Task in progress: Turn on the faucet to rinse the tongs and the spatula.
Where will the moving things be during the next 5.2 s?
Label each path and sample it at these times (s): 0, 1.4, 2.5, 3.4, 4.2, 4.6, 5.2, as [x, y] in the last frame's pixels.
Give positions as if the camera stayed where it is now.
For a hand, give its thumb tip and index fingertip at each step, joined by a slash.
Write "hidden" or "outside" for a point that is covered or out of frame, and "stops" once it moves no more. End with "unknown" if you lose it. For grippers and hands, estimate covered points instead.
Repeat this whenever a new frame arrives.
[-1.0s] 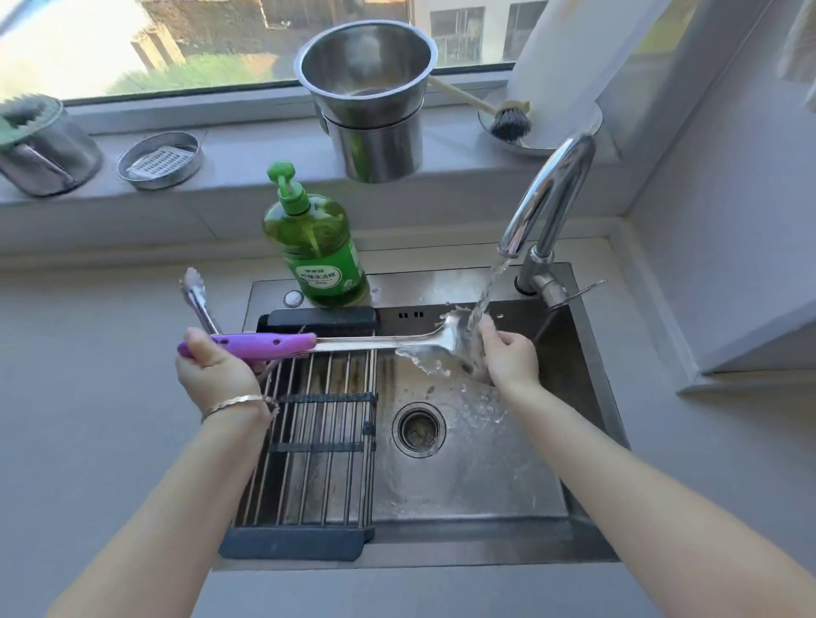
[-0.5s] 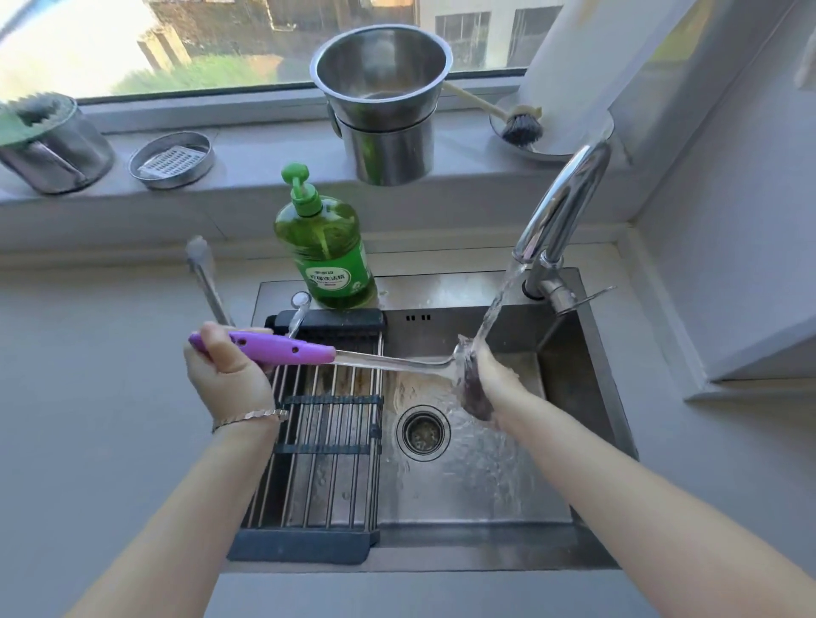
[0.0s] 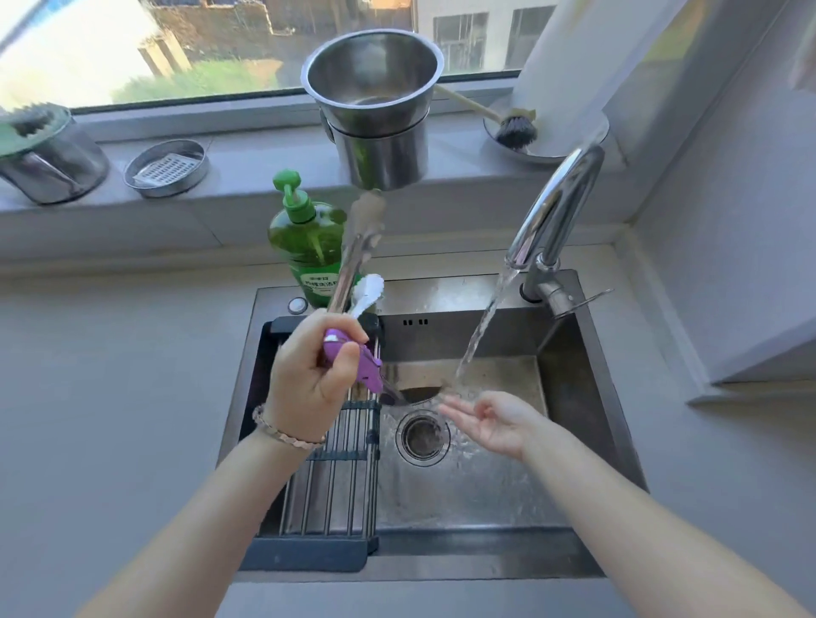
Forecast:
metal spatula with purple handle: [376, 382] [551, 370] [427, 317] [487, 379] [453, 368] [475, 366] [482, 395]
metal tongs: [347, 283] [426, 437] [412, 277] [485, 302] [419, 294] [442, 293] [442, 323]
chrome faucet lever: [584, 302] [584, 302] [584, 302] [584, 302] [582, 281] [588, 297] [589, 291]
left hand: [352, 333]/[366, 332] [416, 381]/[424, 384] [455, 304]/[432, 324] [524, 333]/[513, 324] [469, 315]/[450, 320] [495, 316]/[472, 323] [495, 345]/[475, 347]
right hand: [466, 413]/[449, 410] [647, 357]/[652, 364] [414, 392]/[429, 393] [506, 390]/[486, 365] [565, 274]/[582, 262] [580, 301]/[603, 283] [473, 365]/[447, 395]

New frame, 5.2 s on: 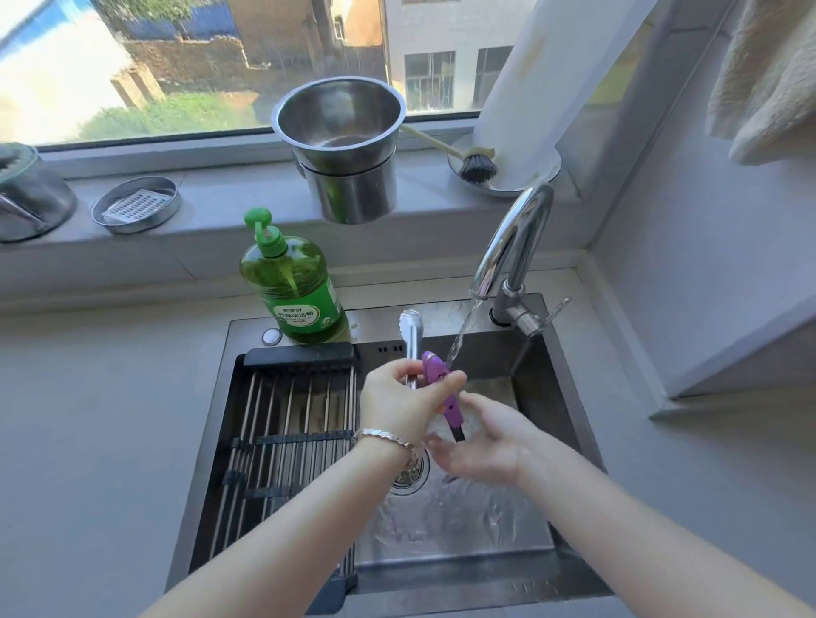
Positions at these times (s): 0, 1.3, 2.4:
metal spatula with purple handle: [454, 423] [495, 510] [328, 489]
metal tongs: [412, 354] [355, 433] [288, 496]
left hand: [463, 374]/[445, 376] [350, 442]/[351, 414] [271, 497]/[267, 488]
right hand: [446, 392]/[422, 424] [496, 529]/[501, 537] [320, 502]/[316, 479]

